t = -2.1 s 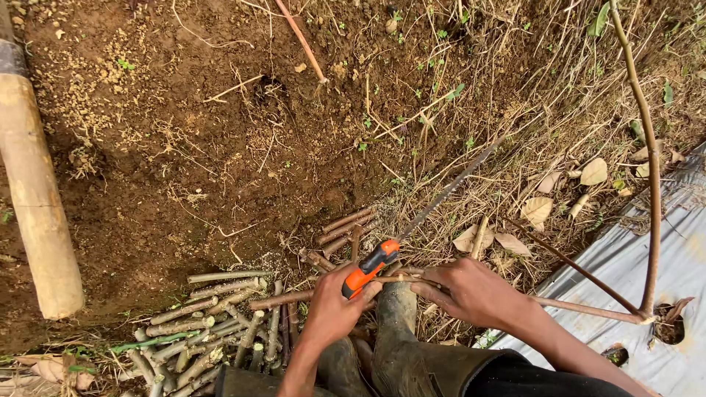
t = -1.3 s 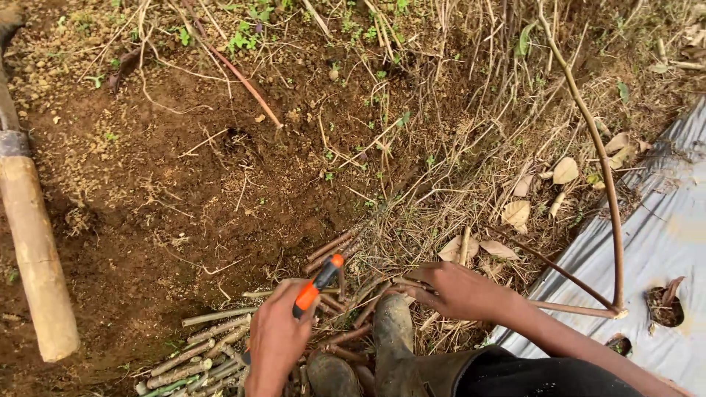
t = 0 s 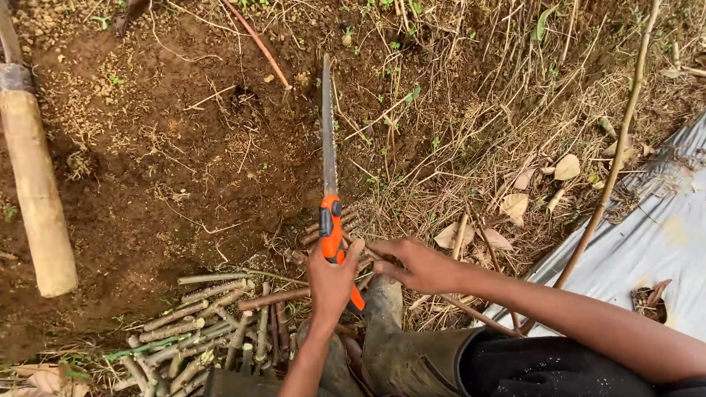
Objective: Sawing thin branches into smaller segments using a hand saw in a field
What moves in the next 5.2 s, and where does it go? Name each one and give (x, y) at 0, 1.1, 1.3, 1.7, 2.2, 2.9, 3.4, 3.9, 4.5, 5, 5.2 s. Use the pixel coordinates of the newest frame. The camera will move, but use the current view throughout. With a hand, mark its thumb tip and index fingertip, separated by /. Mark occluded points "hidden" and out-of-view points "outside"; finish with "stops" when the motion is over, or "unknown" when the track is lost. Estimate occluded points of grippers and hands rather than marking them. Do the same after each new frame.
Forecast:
orange-handled pruning saw: (330, 202) (353, 256) (369, 255) (386, 263) (385, 263) (387, 270) (385, 269) (385, 264) (378, 295) (385, 246) (376, 289)
long forked branch: (563, 278) (522, 169) (524, 157) (527, 151) (526, 154) (525, 160) stops
left hand: (358, 248)/(346, 256) (367, 293)/(362, 299) (378, 293)/(369, 289) (386, 301)/(381, 297) (384, 301)/(380, 299) (382, 312)/(377, 301) (375, 312)/(372, 298) (384, 306)/(380, 300) (379, 330)/(370, 330) (380, 292)/(377, 285) (378, 324)/(371, 325)
right hand: (380, 272)/(368, 266) (405, 194)/(402, 165) (409, 191)/(405, 169) (408, 190)/(415, 181) (410, 192)/(426, 188) (406, 189)/(420, 190) (418, 196)/(438, 204) (417, 200)/(433, 203) (416, 192)/(435, 197) (415, 200)/(430, 200) (417, 195)/(436, 201)

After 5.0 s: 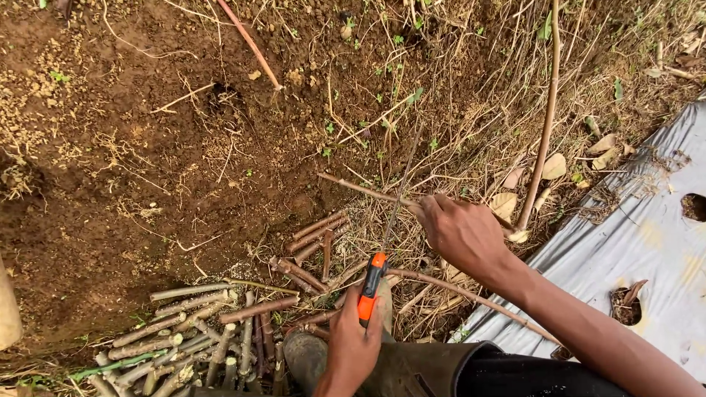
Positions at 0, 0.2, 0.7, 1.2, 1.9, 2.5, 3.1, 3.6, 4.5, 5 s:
orange-handled pruning saw: (381, 257) (371, 302) (373, 281) (369, 295) (366, 281) (391, 226) (342, 272) (388, 192) (347, 214) (339, 201)
long forked branch: (535, 183) (535, 181) (541, 174) (539, 178) (540, 178) (537, 185) (548, 186) (581, 191) (514, 205) (566, 218)
thin pinkish-brown branch segment: hidden hidden hidden hidden hidden hidden (359, 186) (327, 214) (273, 262) (273, 262)
left hand: (376, 308)/(372, 299) (372, 341)/(365, 340) (373, 326)/(375, 312) (373, 335)/(369, 334) (371, 327)/(366, 324) (394, 273)/(387, 273) (358, 310)/(351, 310) (395, 235)/(387, 234) (372, 254)/(370, 253) (376, 240)/(366, 250)
right hand: (417, 213)/(431, 211) (418, 208)/(437, 212) (420, 198)/(436, 202) (420, 204)/(435, 204) (416, 205)/(435, 209) (415, 215)/(429, 212) (418, 213)/(438, 218) (429, 233)/(454, 235) (391, 260)/(408, 272) (463, 356)/(450, 323)

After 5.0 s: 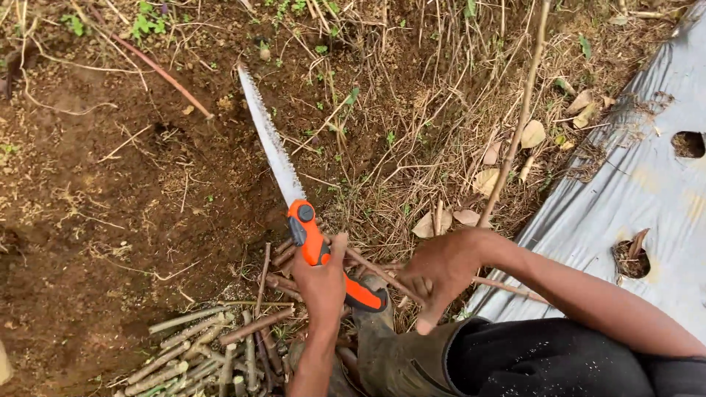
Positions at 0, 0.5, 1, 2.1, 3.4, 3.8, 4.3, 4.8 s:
orange-handled pruning saw: (299, 207) (288, 216) (317, 264) (356, 287) (356, 284) (359, 297) (349, 291) (353, 329)
long forked branch: (502, 179) (444, 146) (388, 122) (388, 134) (386, 132) (383, 132) (387, 144) (387, 143)
left hand: (341, 237)/(334, 248) (320, 247)/(309, 238) (327, 294)/(325, 293) (365, 316)/(359, 309) (366, 316)/(362, 313) (368, 334)/(357, 332) (358, 326)/(354, 327) (362, 364)/(352, 358)
right hand: (423, 328)/(421, 302) (399, 210)/(435, 220) (354, 161)/(370, 177) (364, 217)/(356, 177) (376, 175)/(375, 182) (363, 185)/(362, 199) (369, 202)/(371, 212) (369, 194)/(368, 201)

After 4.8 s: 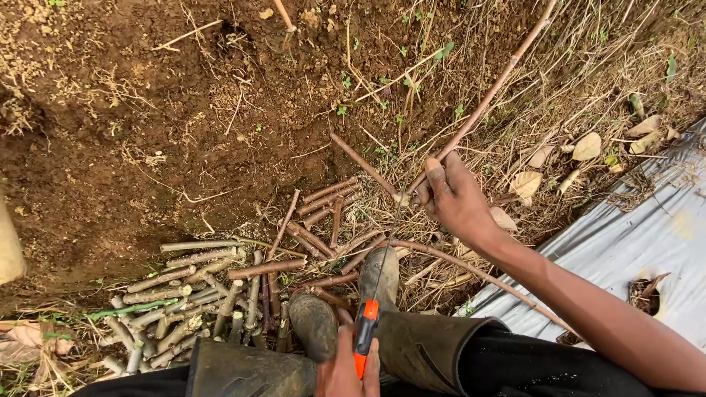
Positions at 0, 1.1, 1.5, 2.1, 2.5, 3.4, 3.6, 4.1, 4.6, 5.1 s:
orange-handled pruning saw: (372, 304) (380, 284) (396, 243) (354, 316) (341, 325) (367, 266) (339, 328) (348, 308) (365, 262) (359, 282)
long forked branch: (472, 121) (471, 119) (467, 122) (472, 140) (474, 148) (475, 150) (468, 158) (469, 156) (478, 150) (467, 131)
left hand: (376, 341)/(364, 332) (379, 336)/(361, 312) (393, 296)/(383, 280) (352, 364)/(338, 348) (340, 373)/(326, 359) (358, 317)/(349, 298) (337, 371)/(323, 361) (344, 353)/(329, 347) (357, 312)/(344, 301) (352, 326)/(339, 310)
right hand: (431, 173)/(428, 179) (438, 162)/(431, 170) (436, 164)/(429, 170) (433, 174)/(422, 185) (425, 181)/(421, 196) (428, 181)/(423, 193) (427, 182)/(422, 195) (428, 181)/(423, 191) (430, 180)/(425, 194) (447, 171)/(434, 180)

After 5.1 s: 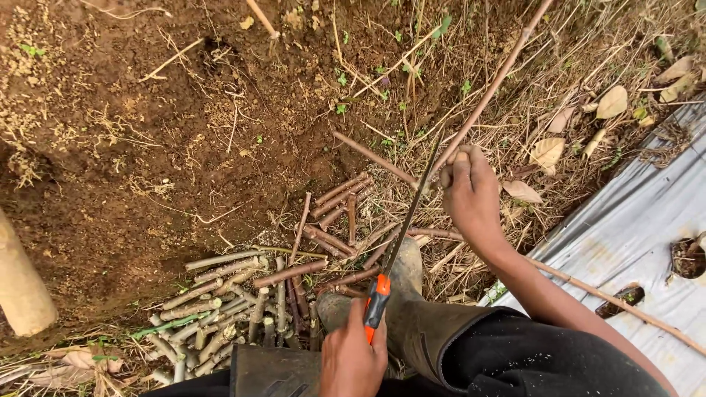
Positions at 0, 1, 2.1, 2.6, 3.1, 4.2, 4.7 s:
orange-handled pruning saw: (383, 279) (360, 326) (372, 288) (348, 275) (322, 194) (391, 179) (394, 198)
long forked branch: (478, 112) (499, 126) (504, 128) (526, 105) (565, 113) (526, 103) outside
short brown segment with knot: hidden hidden (356, 181) (341, 170) (323, 184) stops
left hand: (381, 324)/(365, 309) (354, 383)/(343, 356) (374, 339)/(353, 314) (351, 317)/(331, 296) (347, 250)/(331, 229) (411, 231)/(397, 227) (402, 254)/(396, 232)
right hand: (461, 158)/(448, 169) (532, 105)/(504, 142) (534, 106)/(500, 140) (526, 109)/(493, 129) (562, 125)/(530, 142) (491, 142)/(475, 120) outside/(703, 78)

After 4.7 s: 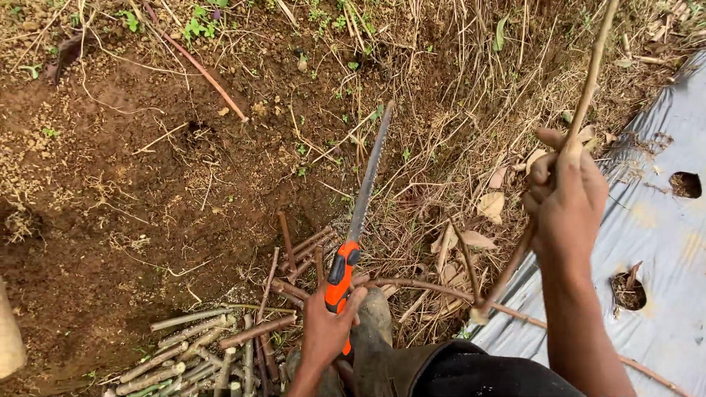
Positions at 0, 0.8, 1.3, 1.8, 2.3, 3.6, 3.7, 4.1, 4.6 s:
orange-handled pruning saw: (351, 246) (293, 264) (277, 304) (330, 306) (344, 330) (342, 319) (340, 320) (335, 320) (348, 269)
long forked branch: (571, 138) (494, 226) (397, 271) (400, 255) (408, 267) (410, 295) (408, 296) (408, 300) (416, 302)
thin pale branch tip segment: hidden hidden hidden hidden hidden hidden hidden (309, 274) (284, 293)
left hand: (360, 298)/(354, 278) (302, 309)/(300, 322) (289, 340)/(283, 347) (334, 348)/(321, 345) (345, 371)/(330, 379) (344, 364)/(336, 362) (342, 367)/(338, 367) (339, 356)/(328, 359) (331, 314)/(327, 292)
right hand: (567, 151)/(539, 141) (517, 248)/(515, 249) (395, 264)/(407, 292) (391, 252)/(387, 259) (388, 265)/(388, 272) (369, 289)/(375, 293) (371, 293)/(371, 291) (376, 294)/(373, 294) (370, 304)/(364, 297)

